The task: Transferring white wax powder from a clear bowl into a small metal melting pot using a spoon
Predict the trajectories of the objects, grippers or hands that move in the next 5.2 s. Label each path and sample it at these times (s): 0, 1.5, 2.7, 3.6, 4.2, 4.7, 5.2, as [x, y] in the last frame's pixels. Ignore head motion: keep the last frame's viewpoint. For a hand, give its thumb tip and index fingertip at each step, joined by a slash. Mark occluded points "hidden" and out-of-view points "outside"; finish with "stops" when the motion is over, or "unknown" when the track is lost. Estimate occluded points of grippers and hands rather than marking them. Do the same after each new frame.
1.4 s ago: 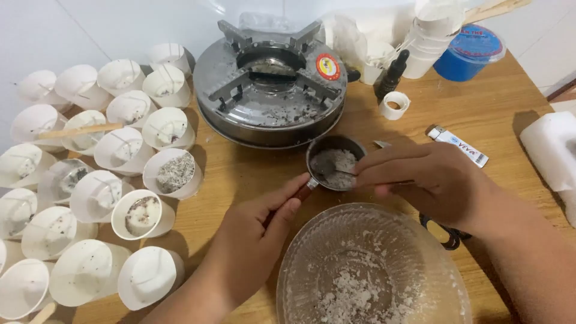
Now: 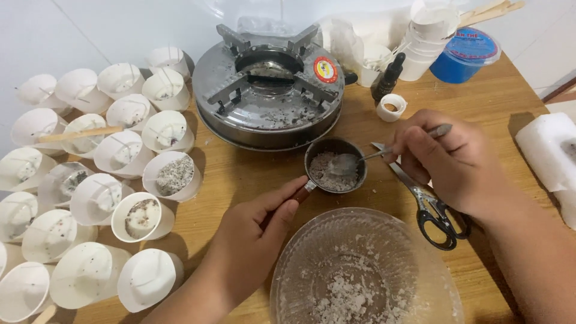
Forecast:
metal spoon: [387, 151] [375, 140] [372, 140] [374, 150] [370, 154] [367, 167] [370, 175]
right hand: [410, 129]/[397, 157] [403, 114]/[385, 132] [390, 120]/[379, 130] [388, 142]/[376, 144] [401, 142]/[388, 148] [400, 152]/[386, 171] [398, 173]/[374, 187]

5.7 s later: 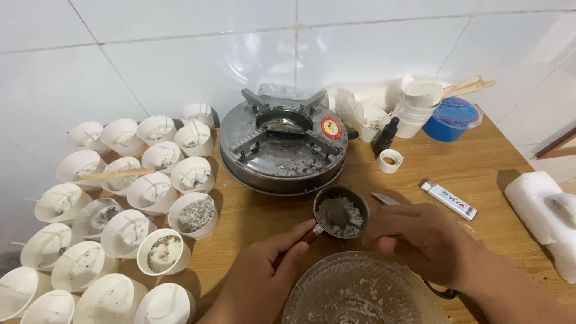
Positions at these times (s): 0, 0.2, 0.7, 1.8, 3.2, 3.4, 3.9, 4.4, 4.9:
metal spoon: [362, 227] [363, 230] [363, 229] [368, 221] [386, 204] [377, 210] [373, 209] [373, 210] [380, 214]
small metal melting pot with wooden handle: [340, 213] [340, 213] [339, 213] [340, 213] [352, 227] stops
left hand: [303, 247]/[314, 222] [304, 246]/[314, 221] [303, 247]/[314, 219] [304, 247]/[315, 222] [308, 245]/[314, 234] stops
right hand: [385, 243]/[366, 243] [390, 232]/[371, 236] [380, 231]/[368, 245] [397, 228]/[382, 234] [403, 181]/[401, 206] [385, 189]/[389, 215] [382, 189]/[381, 210] [381, 191]/[378, 207] [384, 193]/[390, 222]

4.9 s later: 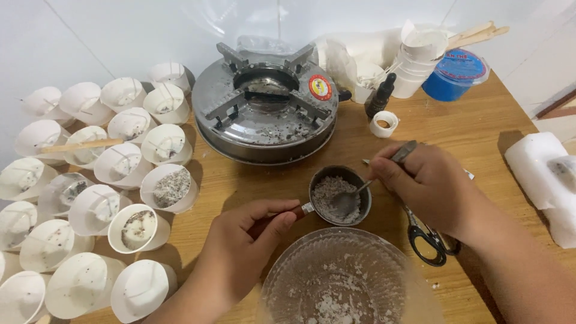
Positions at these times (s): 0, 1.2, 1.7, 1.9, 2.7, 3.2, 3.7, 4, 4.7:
metal spoon: [371, 182] [367, 172] [363, 183] [373, 177] [360, 196] [354, 194] [354, 192] [359, 206] [365, 183]
small metal melting pot with wooden handle: [339, 196] [338, 196] [339, 196] [339, 195] [327, 185] stops
left hand: [291, 216]/[299, 204] [291, 216]/[299, 205] [291, 216]/[299, 204] [290, 216]/[298, 204] [281, 210]/[289, 197] [281, 208]/[289, 198] [281, 211]/[289, 197] [282, 211]/[290, 198] [283, 218]/[293, 198]
right hand: [375, 159]/[381, 190] [370, 161]/[403, 161] [360, 171]/[395, 167] [372, 164]/[402, 164] [373, 204]/[362, 209] [369, 202]/[354, 209] [370, 201]/[350, 201] [370, 212]/[359, 223] [383, 184]/[362, 192]

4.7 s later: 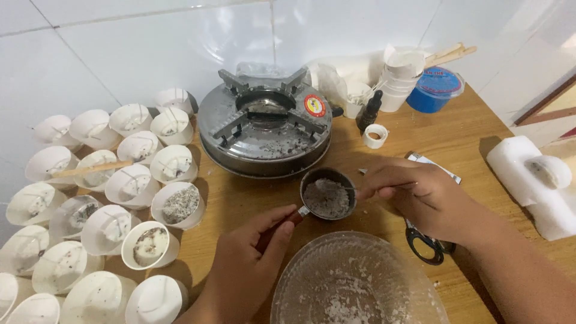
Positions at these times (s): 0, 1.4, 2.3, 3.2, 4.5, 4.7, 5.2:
metal spoon: [362, 189] [363, 185] [384, 169] [409, 157] [392, 154] [387, 159] [388, 158]
right hand: [378, 189]/[360, 198] [377, 180]/[359, 195] [398, 149]/[395, 175] [435, 125]/[424, 157] [419, 123]/[398, 148] [410, 125]/[402, 152] [405, 136]/[397, 165]

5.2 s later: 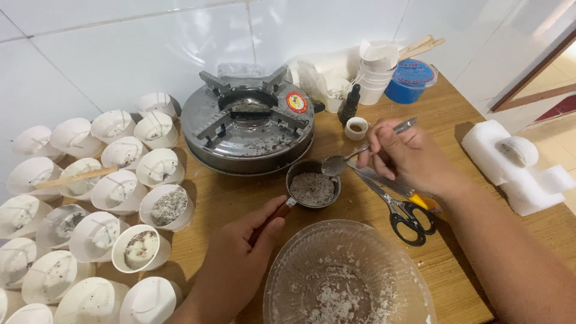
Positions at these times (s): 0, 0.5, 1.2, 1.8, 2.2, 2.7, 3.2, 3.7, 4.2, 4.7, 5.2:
metal spoon: [367, 148] [377, 138] [371, 144] [359, 162] [344, 183] [333, 181] [331, 186] [361, 167] [361, 155] [351, 169] [350, 172]
small metal melting pot with wooden handle: [312, 184] [313, 185] [311, 185] [312, 184] [312, 184] [313, 183] [312, 184] [314, 184] [324, 190] [330, 190] [333, 196]
right hand: [380, 126]/[376, 154] [405, 104]/[390, 136] [397, 118]/[367, 144] [372, 163]/[345, 175] [358, 187]/[338, 185] [350, 191]/[336, 189] [342, 192]/[335, 199] [370, 150]/[363, 178] [371, 127]/[363, 149] [350, 152]/[347, 168] [348, 151]/[350, 171]

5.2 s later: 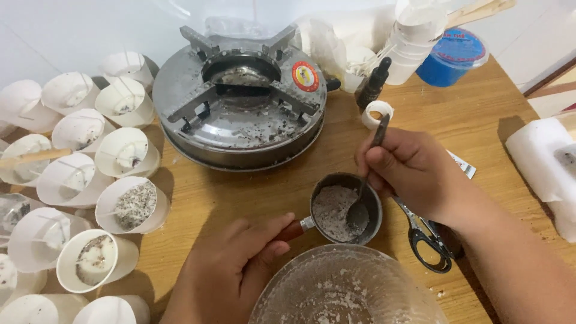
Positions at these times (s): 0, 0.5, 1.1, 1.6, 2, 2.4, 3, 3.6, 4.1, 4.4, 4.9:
metal spoon: [367, 175] [384, 163] [378, 155] [379, 160] [371, 167] [368, 163] [376, 245] [353, 300] outside [353, 290] [358, 243]
small metal melting pot with wooden handle: [345, 209] [347, 211] [328, 191] [328, 191] [329, 191] [330, 190] [327, 201] [325, 198] [326, 193] [326, 193] [320, 191]
clear ribbed plastic bowl: [347, 314] [347, 314] [347, 314] [347, 314] [347, 314] [347, 314] [347, 314] [347, 314] outside outside [354, 295]
left hand: [282, 248]/[290, 213] [284, 249]/[292, 217] [273, 237]/[280, 201] [271, 236]/[282, 204] [273, 236]/[284, 204] [274, 237]/[282, 203] [273, 243]/[280, 209] [261, 245]/[283, 207] [262, 243]/[281, 206] [261, 243]/[281, 204] [266, 246]/[278, 204]
right hand: [367, 148]/[366, 173] [395, 131]/[386, 164] [389, 128]/[379, 149] [384, 144]/[393, 123] [379, 151]/[400, 142] [376, 148]/[390, 142] [443, 188]/[421, 207] [381, 277]/[373, 292] [373, 312]/outside [371, 267]/[357, 267] [377, 216]/[362, 221]

